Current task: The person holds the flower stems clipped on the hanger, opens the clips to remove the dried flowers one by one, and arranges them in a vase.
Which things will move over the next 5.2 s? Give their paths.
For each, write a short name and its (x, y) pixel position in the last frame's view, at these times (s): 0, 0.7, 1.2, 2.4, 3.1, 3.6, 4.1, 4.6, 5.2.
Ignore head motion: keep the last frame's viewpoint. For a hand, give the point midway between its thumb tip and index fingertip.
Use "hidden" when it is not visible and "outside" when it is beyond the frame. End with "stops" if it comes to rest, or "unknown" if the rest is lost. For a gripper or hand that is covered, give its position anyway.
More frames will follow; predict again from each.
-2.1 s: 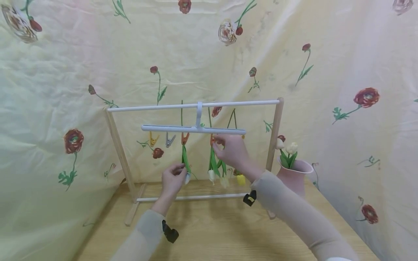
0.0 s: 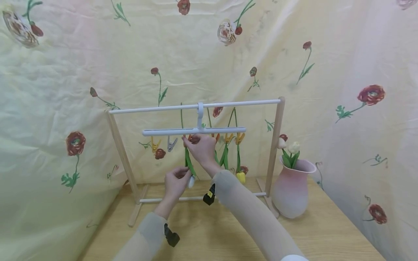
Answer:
pale blue-white tulip: (187, 159) (188, 161) (180, 175) (184, 212) (192, 212) (198, 211) (203, 204) (219, 188) (266, 128)
left hand: (199, 169) (198, 171) (188, 187) (178, 223) (187, 220) (194, 216) (196, 209) (200, 197) (203, 177)
right hand: (192, 139) (192, 140) (191, 140) (196, 146) (205, 210) (212, 213) (218, 205) (233, 188) (277, 132)

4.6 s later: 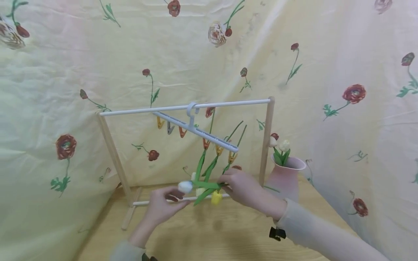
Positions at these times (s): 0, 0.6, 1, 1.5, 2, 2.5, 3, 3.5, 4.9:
pale blue-white tulip: (212, 187) (257, 127) (279, 115) (282, 128) (282, 144) (280, 151) (275, 154) hidden (277, 157)
white tulip: (201, 162) (201, 162) (201, 162) (201, 162) (204, 163) (204, 164) (203, 163) (204, 163) (210, 167)
left hand: (194, 196) (197, 176) (201, 171) (208, 171) (212, 172) (212, 173) (212, 172) (214, 170) (219, 172)
right hand: (226, 186) (267, 131) (287, 117) (289, 131) (289, 148) (287, 154) (286, 157) (269, 151) (215, 145)

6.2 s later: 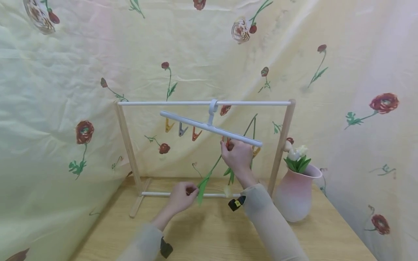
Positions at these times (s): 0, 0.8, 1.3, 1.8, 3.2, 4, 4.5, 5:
white tulip: (204, 183) (189, 208) (194, 207) (197, 207) (214, 193) (274, 126) (305, 123) (311, 125)
left hand: (206, 192) (185, 212) (189, 210) (194, 211) (205, 196) (221, 187) (234, 176) (244, 173)
right hand: (231, 145) (232, 144) (233, 152) (219, 192) (231, 195) (287, 134) (315, 127) (319, 130)

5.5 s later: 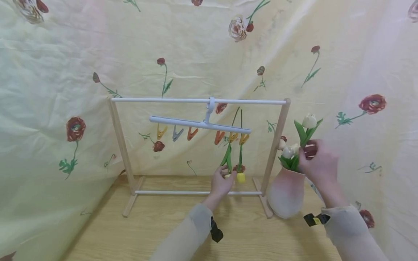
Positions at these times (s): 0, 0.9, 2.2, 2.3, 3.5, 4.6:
white tulip: (304, 141) (297, 159) (298, 165) stops
cream tulip: (228, 157) (231, 159) (234, 164) (234, 164) (238, 169) (213, 189)
left hand: (238, 168) (238, 171) (241, 176) (242, 177) (247, 183) (206, 202)
right hand: (311, 146) (310, 152) (253, 152) (249, 151) (245, 143) (245, 145)

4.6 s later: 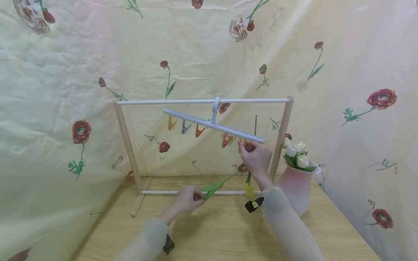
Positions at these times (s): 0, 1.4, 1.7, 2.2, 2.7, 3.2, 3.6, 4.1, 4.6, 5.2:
cream tulip: (214, 188) (186, 182) (189, 186) (203, 191) (206, 191) (213, 187) (231, 167) (293, 114) (311, 107) (324, 106)
yellow tulip: (249, 177) (249, 177) (249, 177) (249, 177) (249, 177) (249, 177) (249, 177) (249, 177) (249, 177) (222, 153)
left hand: (211, 201) (180, 193) (182, 196) (197, 199) (202, 197) (209, 192) (215, 186) (237, 177) (251, 176) (257, 179)
right hand: (248, 144) (245, 151) (233, 162) (218, 189) (221, 195) (229, 189) (246, 171) (302, 118) (320, 107) (332, 106)

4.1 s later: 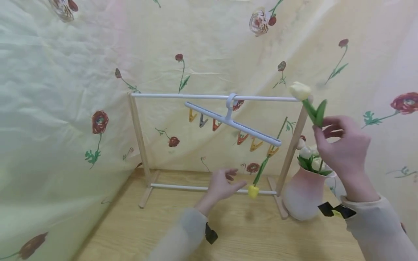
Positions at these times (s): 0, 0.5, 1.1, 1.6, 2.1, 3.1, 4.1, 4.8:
cream tulip: (317, 120) (338, 113) (352, 113) (344, 121) (338, 133) (318, 156) stops
yellow tulip: (261, 171) (261, 171) (264, 169) (266, 171) (266, 171) (264, 172) (271, 171) (270, 170)
left hand: (249, 177) (263, 176) (269, 181) (272, 183) (272, 187) stops
right hand: (325, 124) (347, 113) (359, 112) (351, 121) (347, 134) (345, 146) (281, 153) (278, 151)

